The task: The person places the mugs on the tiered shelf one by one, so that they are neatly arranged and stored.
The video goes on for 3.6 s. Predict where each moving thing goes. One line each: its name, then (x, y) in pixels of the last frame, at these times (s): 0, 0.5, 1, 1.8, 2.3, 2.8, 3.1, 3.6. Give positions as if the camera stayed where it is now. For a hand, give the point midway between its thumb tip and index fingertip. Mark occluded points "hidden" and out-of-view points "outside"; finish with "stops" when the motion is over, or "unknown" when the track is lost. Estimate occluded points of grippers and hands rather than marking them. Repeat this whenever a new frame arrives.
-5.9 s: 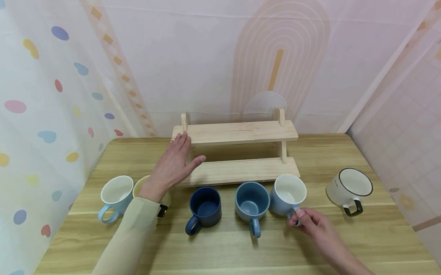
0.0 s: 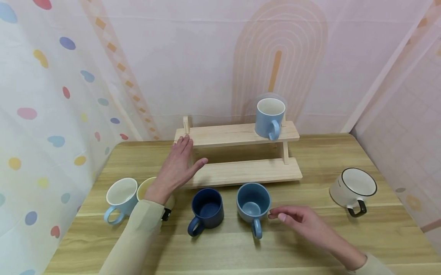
teal blue mug: (253, 204) (253, 204) (253, 204) (253, 204) (253, 200) (257, 190) (258, 182) hidden
right hand: (263, 212) (256, 224) (249, 224) (240, 227) (248, 226) (252, 215) (253, 207) unknown

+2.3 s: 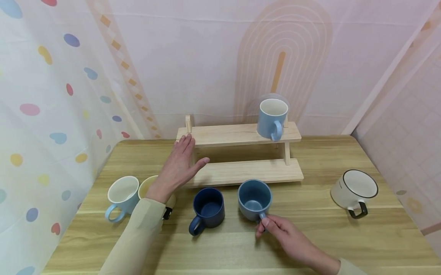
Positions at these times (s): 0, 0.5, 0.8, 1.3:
teal blue mug: (255, 200) (259, 190) (260, 182) hidden
right hand: (250, 225) (254, 215) (255, 207) unknown

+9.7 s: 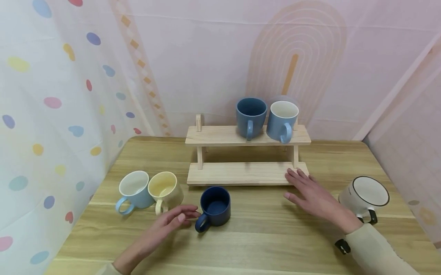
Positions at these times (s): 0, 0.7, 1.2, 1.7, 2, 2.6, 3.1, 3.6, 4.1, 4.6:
navy blue mug: (216, 206) (216, 206) (216, 206) (216, 205) (213, 196) (214, 176) (216, 160) (217, 140) (218, 125) hidden
left hand: (182, 209) (192, 217) (197, 223) (194, 223) (192, 217) (196, 200) (198, 182) (204, 160) (208, 142) unknown

